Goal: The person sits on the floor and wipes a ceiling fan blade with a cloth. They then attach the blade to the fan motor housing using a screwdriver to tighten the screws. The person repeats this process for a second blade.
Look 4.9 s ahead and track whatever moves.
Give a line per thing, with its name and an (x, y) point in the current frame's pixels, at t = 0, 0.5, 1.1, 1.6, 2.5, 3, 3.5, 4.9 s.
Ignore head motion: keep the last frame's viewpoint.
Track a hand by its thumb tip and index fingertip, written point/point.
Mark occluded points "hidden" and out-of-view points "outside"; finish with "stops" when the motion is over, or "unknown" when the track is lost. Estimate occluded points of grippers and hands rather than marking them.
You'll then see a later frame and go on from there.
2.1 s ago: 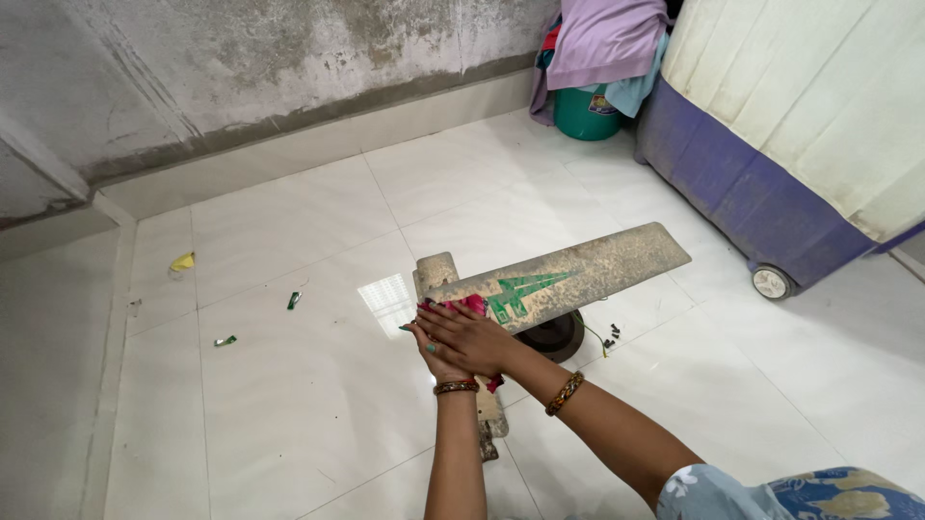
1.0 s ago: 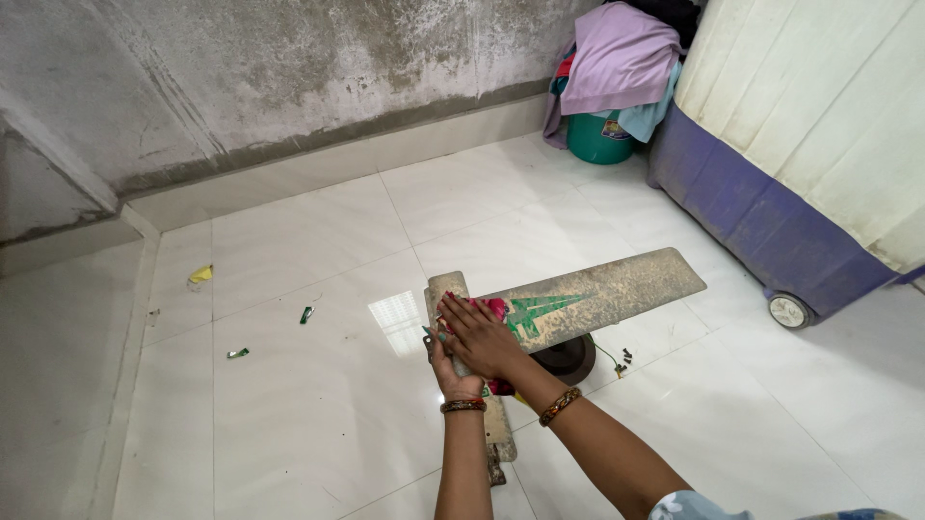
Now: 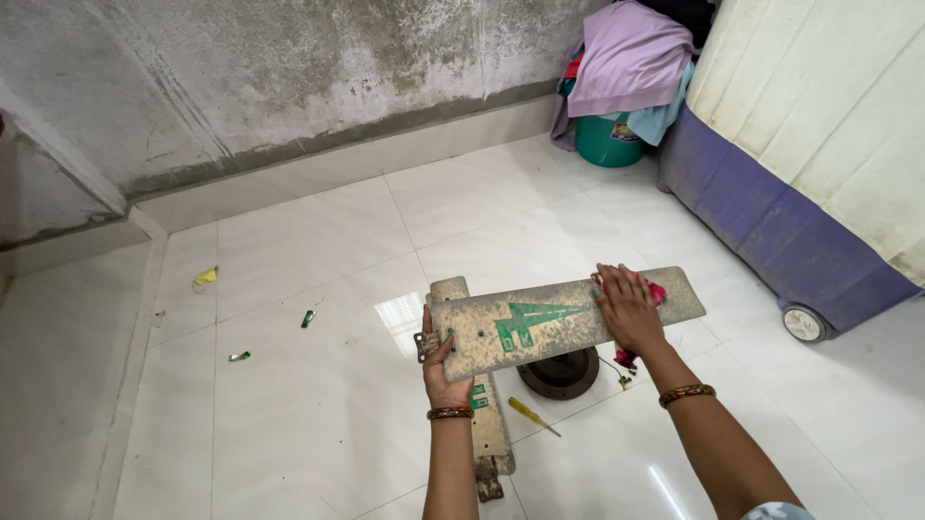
speckled fan blade with green logo and grey back: (567, 318) (566, 318) (566, 316) (569, 312) (596, 276) (567, 277) (559, 300) (560, 304)
red-pink patterned cloth: (645, 299) (676, 298) (675, 299) (615, 315) (575, 312) (580, 325) (575, 349) (558, 250)
left hand: (458, 340)/(430, 309) (447, 339)/(432, 316) (448, 346)/(436, 329) (450, 350)/(450, 336) (475, 344)/(480, 323) (498, 369)/(517, 358) (497, 374)/(532, 366) (519, 393)/(518, 371)
right hand: (597, 294)/(602, 266) (647, 271)/(664, 249) (671, 270)/(702, 271) (612, 291)/(658, 287) (554, 327)/(581, 286) (571, 346)/(583, 293) (539, 383)/(556, 341) (544, 269)/(551, 238)

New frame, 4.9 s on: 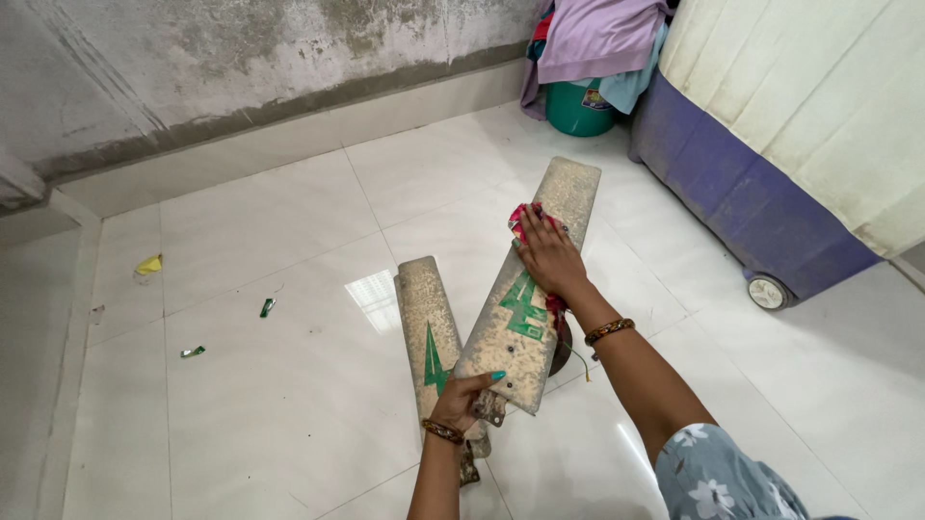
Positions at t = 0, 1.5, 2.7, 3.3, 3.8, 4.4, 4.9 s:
speckled fan blade with green logo and grey back: (535, 282) (535, 280) (546, 287) (538, 302) (548, 282) stops
red-pink patterned cloth: (532, 225) (510, 249) (478, 358) (501, 419) (511, 308) (485, 387) (505, 322)
left hand: (494, 375)/(493, 351) (481, 359)/(486, 330) (437, 348)/(485, 321) (441, 348)/(479, 317) (461, 349)/(479, 318) (450, 351)/(487, 321) (487, 363)/(498, 342)
right hand: (518, 246)/(524, 213) (500, 276)/(497, 243) (478, 405)/(473, 357) (528, 456)/(493, 435) (523, 353)/(498, 334) (476, 384)/(472, 340) (496, 322)/(496, 287)

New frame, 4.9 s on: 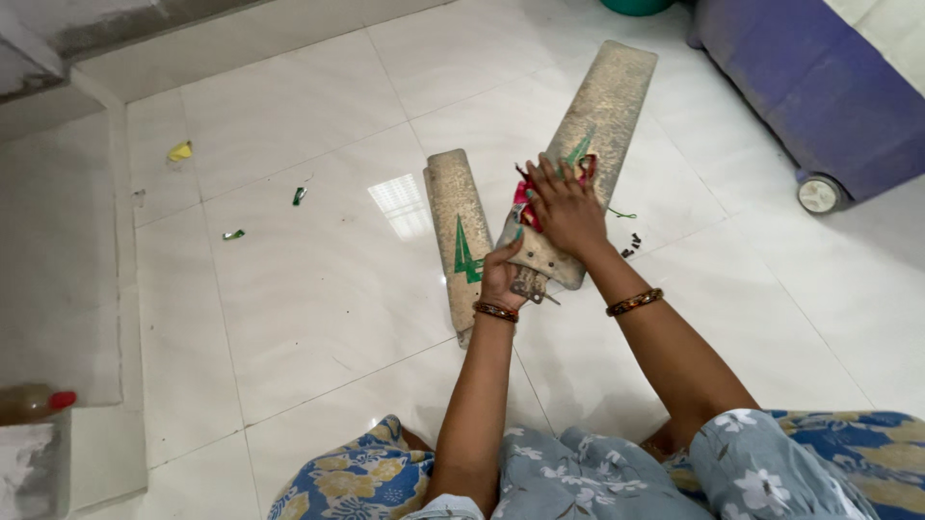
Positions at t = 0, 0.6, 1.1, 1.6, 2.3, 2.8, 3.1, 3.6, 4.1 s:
speckled fan blade with green logo and grey back: (582, 156) (569, 157) (573, 167) (579, 163) (595, 164) (615, 181) (675, 149) (634, 152) (583, 185)
red-pink patterned cloth: (538, 198) (569, 115) (618, 74) (604, 85) (543, 206) (633, 218) (628, 222) (620, 227) (583, 238)
left hand: (518, 237)/(530, 219) (528, 249)/(518, 191) (523, 247)/(519, 195) (521, 244)/(516, 198) (526, 239)/(515, 204) (555, 241)/(550, 211) (574, 237)/(579, 214) (534, 244)/(558, 231) (496, 234)/(520, 207)
right hand: (530, 196)/(530, 162) (561, 112)/(562, 86) (606, 71)/(605, 51) (590, 89)/(588, 67) (532, 217)/(526, 182) (639, 212)/(643, 187) (654, 202)/(629, 187) (625, 209)/(627, 190) (585, 216)/(585, 210)

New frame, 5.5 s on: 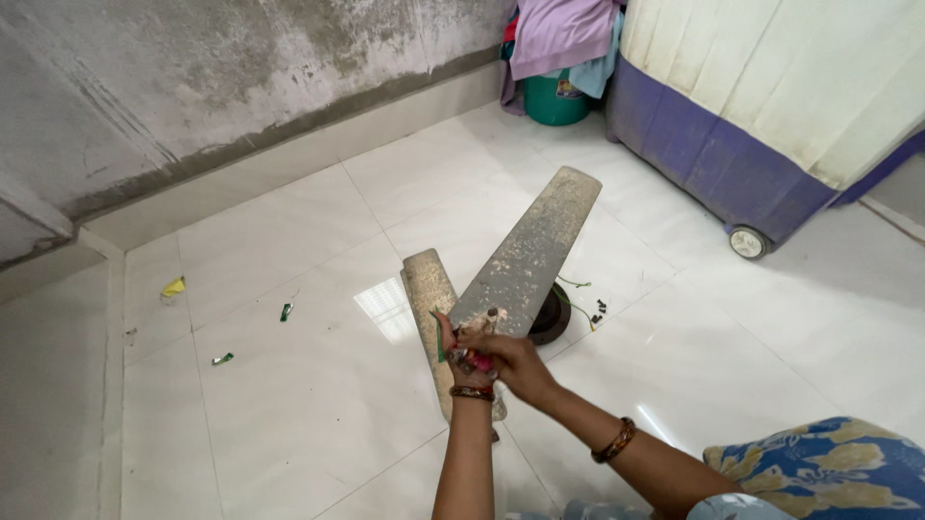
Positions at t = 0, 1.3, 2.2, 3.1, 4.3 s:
speckled fan blade with green logo and grey back: (528, 260) (515, 275) (517, 269) (527, 273) (525, 276)
red-pink patterned cloth: (478, 360) (547, 221) (568, 199) (478, 318) (472, 344)
left hand: (431, 315)/(474, 306) (443, 323)/(456, 287) (434, 307)/(459, 283) (423, 323)/(458, 292) (428, 329)/(455, 305)
right hand: (494, 357)/(462, 342) (530, 233)/(534, 212) (549, 211)/(553, 191) (452, 363)/(447, 332) (470, 342)/(457, 315)

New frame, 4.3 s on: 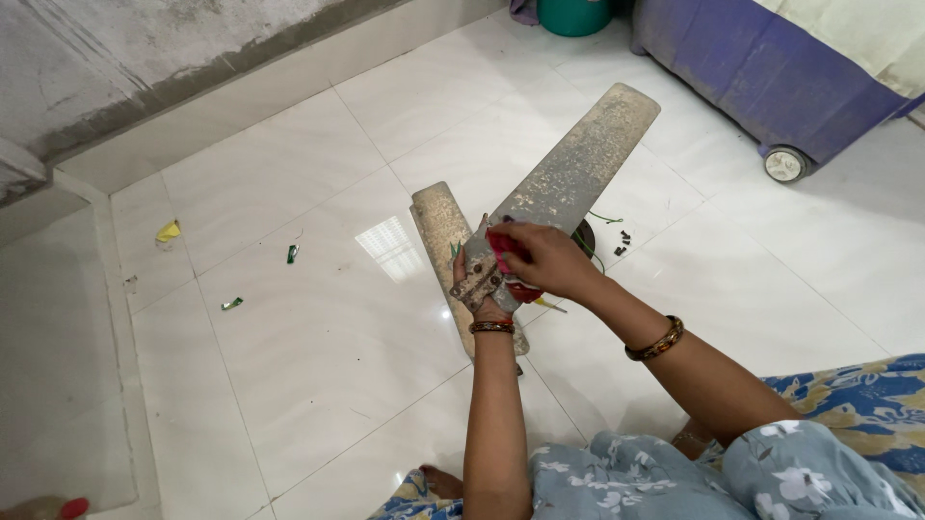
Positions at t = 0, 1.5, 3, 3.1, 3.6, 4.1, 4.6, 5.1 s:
speckled fan blade with green logo and grey back: (564, 185) (563, 188) (549, 185) (552, 189) (555, 184) (452, 241) (465, 258) (454, 230)
red-pink patterned cloth: (510, 260) (480, 253) (585, 102) (583, 109) (523, 211) (531, 287) (570, 319) (585, 338)
left hand: (459, 248)/(486, 221) (442, 246)/(482, 212) (447, 243)/(476, 222) (451, 247)/(478, 227) (477, 275)/(490, 272) (454, 311)/(463, 302) (471, 316)/(477, 309) (487, 293)/(485, 282)
right hand: (509, 258)/(493, 231) (481, 268)/(465, 245) (583, 106)/(590, 88) (574, 116)/(595, 88) (516, 228)/(523, 187) (534, 301)/(531, 283) (575, 328)/(574, 316) (537, 295)/(530, 295)

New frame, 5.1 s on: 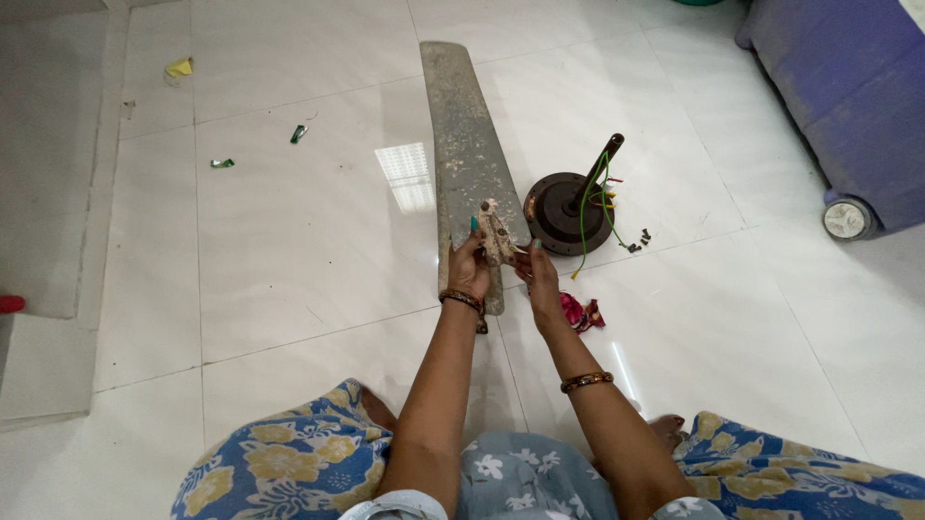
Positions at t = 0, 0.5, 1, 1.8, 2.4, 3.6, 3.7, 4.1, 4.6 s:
speckled fan blade with green logo and grey back: (468, 152) (461, 143) (421, 149) (376, 223) (385, 216) stops
left hand: (479, 229)/(482, 219) (464, 211)/(415, 126) (465, 220)/(520, 132) (456, 255)/(483, 191) (470, 240)/(490, 177) (469, 251)/(502, 193) stops
right hand: (529, 249)/(523, 247) (537, 204)/(543, 180) (576, 173)/(565, 141) (575, 248)/(579, 225) (535, 229)/(584, 207) (557, 234)/(586, 192) (558, 233)/(585, 186) (604, 208)/(601, 188) (635, 241)/(638, 230)

